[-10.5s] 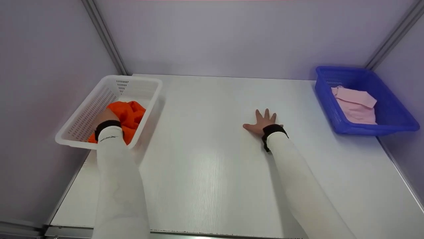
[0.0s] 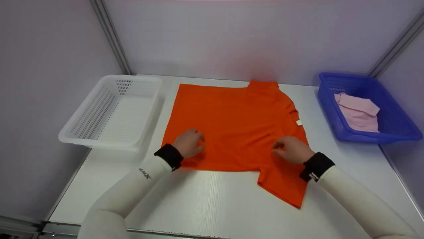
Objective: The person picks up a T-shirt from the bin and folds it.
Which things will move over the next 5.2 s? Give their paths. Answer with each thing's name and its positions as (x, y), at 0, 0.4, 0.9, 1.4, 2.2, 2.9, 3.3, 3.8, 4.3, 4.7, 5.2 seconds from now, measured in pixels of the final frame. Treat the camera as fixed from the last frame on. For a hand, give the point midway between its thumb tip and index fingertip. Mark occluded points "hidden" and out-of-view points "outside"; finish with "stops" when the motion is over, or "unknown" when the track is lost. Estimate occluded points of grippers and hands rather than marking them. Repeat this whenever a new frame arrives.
orange T-shirt: (237, 129) (238, 130) (238, 131) (242, 138) (240, 124) (240, 122) (239, 123) stops

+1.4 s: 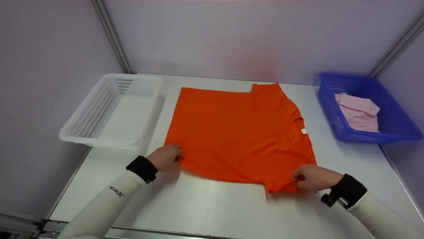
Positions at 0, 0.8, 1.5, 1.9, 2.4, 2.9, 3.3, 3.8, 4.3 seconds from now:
orange T-shirt: (242, 137) (240, 124) (240, 122) (240, 122) (240, 123) (241, 125) (241, 125) (240, 126) (240, 131)
left hand: (177, 161) (176, 126) (171, 122) (170, 128) (168, 131) (166, 132) (178, 123) (188, 132) (186, 138)
right hand: (299, 183) (292, 126) unknown

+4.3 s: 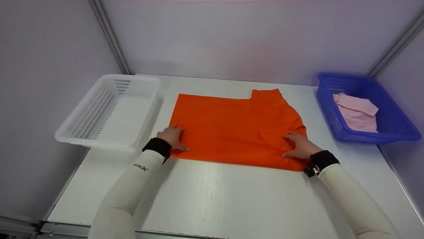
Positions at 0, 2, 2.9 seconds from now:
orange T-shirt: (238, 131) (242, 147) hidden
left hand: (185, 139) (175, 132) unknown
right hand: (281, 146) (298, 137) unknown

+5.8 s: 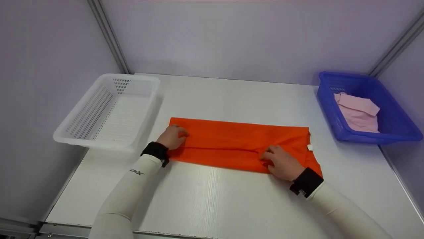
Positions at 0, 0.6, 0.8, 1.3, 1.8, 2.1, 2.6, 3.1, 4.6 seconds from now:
orange T-shirt: (240, 147) (240, 147) (240, 147) (243, 132) (246, 136) (245, 137) (242, 136) stops
left hand: (186, 137) (186, 135) (186, 136) (194, 142) (216, 167) (228, 177) (232, 176) (226, 190) (225, 179)
right hand: (262, 162) (265, 164) (264, 165) (270, 131) (264, 125) (257, 114) (251, 114) (254, 173) (254, 181)

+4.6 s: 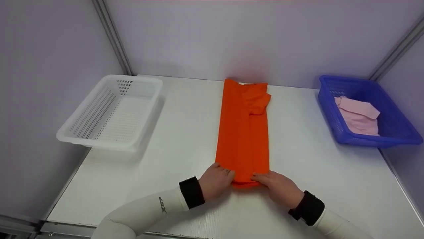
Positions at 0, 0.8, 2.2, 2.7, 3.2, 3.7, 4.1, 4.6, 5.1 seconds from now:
orange T-shirt: (243, 135) (246, 145) (245, 133) (245, 132) stops
left hand: (227, 180) (224, 184) (225, 127) (222, 127) (225, 126) (242, 155) (235, 159) (236, 154) (233, 156)
right hand: (255, 182) (262, 190) (259, 132) (263, 134) (265, 128) (244, 152) (249, 160) (251, 157) (255, 156)

